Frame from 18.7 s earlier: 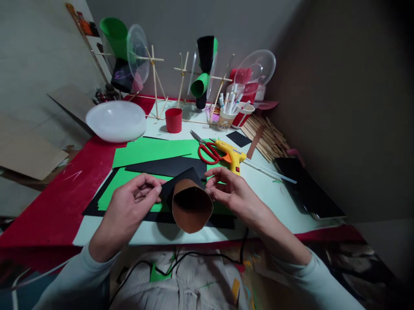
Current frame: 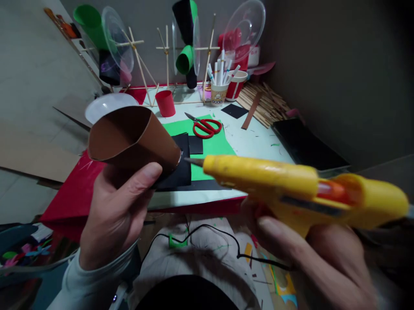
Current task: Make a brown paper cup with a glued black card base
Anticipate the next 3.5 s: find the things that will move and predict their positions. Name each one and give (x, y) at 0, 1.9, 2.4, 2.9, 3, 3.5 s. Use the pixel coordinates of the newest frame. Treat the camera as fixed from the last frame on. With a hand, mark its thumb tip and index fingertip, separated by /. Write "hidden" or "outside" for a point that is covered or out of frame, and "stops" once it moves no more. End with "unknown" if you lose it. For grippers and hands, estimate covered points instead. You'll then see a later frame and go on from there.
brown paper cup with black card base: (144, 146) hidden (188, 188) (188, 185) (189, 186) (189, 189)
yellow hot glue gun: (301, 195) (219, 124) (263, 170) (243, 160) (242, 161) (245, 171)
right hand: (258, 227)/(247, 217) (204, 133)/(205, 139) (229, 184)/(233, 182) (233, 154)/(230, 174) (230, 159)/(229, 174) (228, 180)/(229, 184)

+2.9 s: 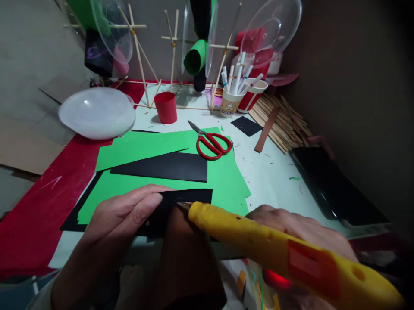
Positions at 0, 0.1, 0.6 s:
left hand: (163, 188)/(173, 189) (164, 190)/(173, 190) (162, 193)/(168, 196)
right hand: (275, 250)/(252, 252) (268, 261)/(252, 254) (251, 270)/(247, 261)

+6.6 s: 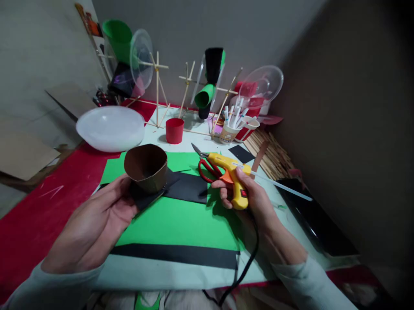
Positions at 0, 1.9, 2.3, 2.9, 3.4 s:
brown paper cup with black card base: (148, 175) (198, 187) (195, 187) (200, 193) (198, 193)
right hand: (232, 163)/(216, 174) (203, 197)/(196, 160) (196, 205)/(197, 159) (188, 214)/(201, 162) (190, 208)/(195, 170)

